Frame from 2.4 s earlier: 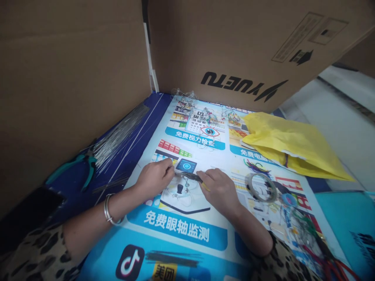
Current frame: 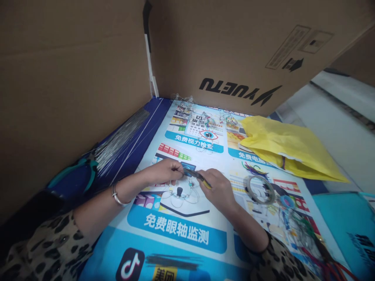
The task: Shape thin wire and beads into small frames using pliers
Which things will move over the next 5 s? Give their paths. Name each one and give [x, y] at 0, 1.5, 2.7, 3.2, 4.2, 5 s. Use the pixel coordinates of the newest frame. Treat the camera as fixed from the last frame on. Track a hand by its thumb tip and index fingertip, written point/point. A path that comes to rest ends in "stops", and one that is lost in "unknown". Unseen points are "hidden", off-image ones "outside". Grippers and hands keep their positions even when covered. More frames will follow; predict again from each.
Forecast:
left hand: [182, 177]/[181, 179] [175, 176]/[175, 178] [178, 181]/[172, 183] [169, 167]/[170, 170] [180, 165]/[180, 168] [184, 176]/[183, 173]

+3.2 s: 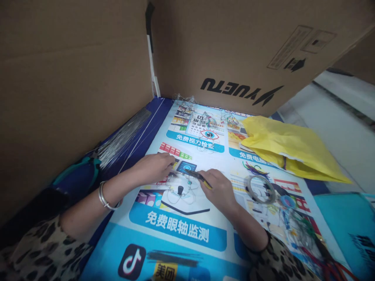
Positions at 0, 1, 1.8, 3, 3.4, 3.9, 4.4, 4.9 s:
left hand: [170, 166]/[171, 168] [181, 164]/[181, 167] [185, 174]/[184, 172] [189, 176]/[186, 176] [188, 175]/[185, 177] [187, 173]/[184, 173] stops

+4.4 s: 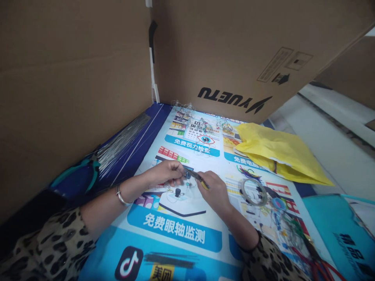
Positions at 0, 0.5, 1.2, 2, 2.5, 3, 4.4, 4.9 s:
yellow-handled pliers: [199, 178] [201, 178] [206, 179] [208, 177] [202, 180] stops
left hand: [185, 175]/[183, 176] [183, 175]/[182, 175] [185, 173]/[180, 170] stops
right hand: [198, 180]/[196, 174] [200, 180]/[197, 172] [209, 181]/[203, 175] [210, 179]/[205, 171] [205, 182]/[199, 175] stops

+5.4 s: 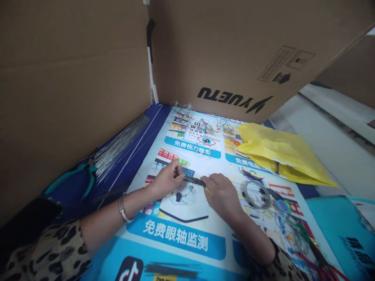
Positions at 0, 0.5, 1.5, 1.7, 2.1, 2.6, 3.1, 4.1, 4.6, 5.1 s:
beaded wire frame: [187, 191] [187, 191] [186, 188] [187, 189] [187, 189] [186, 190] [186, 191] [186, 191] [185, 181] [186, 179]
left hand: [182, 176]/[180, 175] [181, 177]/[180, 175] [186, 175]/[180, 172] [187, 175]/[180, 173] [185, 175]/[179, 173] [183, 177]/[179, 174] [182, 178]/[179, 174] [182, 177]/[180, 174] [185, 172]/[177, 169] [184, 170]/[177, 167]

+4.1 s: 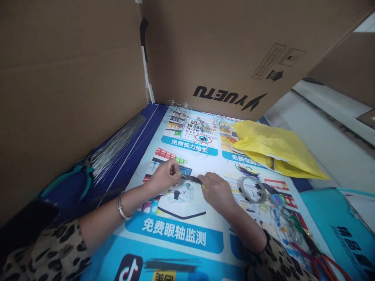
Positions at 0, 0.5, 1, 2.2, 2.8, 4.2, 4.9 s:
yellow-handled pliers: [199, 181] [202, 179] [206, 179] [208, 176] [205, 181] stops
beaded wire frame: [184, 188] [182, 179] [183, 177] [185, 177] [183, 184] stops
left hand: [180, 175]/[177, 172] [182, 170]/[175, 167] [181, 168]/[174, 165] [184, 170]/[176, 168] [181, 171]/[177, 170] [174, 169]/[176, 171] [182, 170]/[187, 169]
right hand: [205, 184]/[198, 180] [204, 181]/[199, 176] [210, 183]/[203, 176] [211, 177]/[206, 171] [209, 180]/[203, 176] stops

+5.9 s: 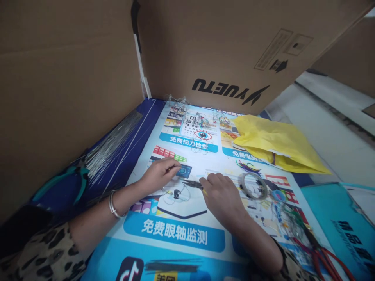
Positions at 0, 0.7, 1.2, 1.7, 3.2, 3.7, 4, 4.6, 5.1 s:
left hand: [179, 168]/[181, 171] [178, 169]/[180, 172] [178, 171]/[180, 173] [180, 174]/[180, 175] stops

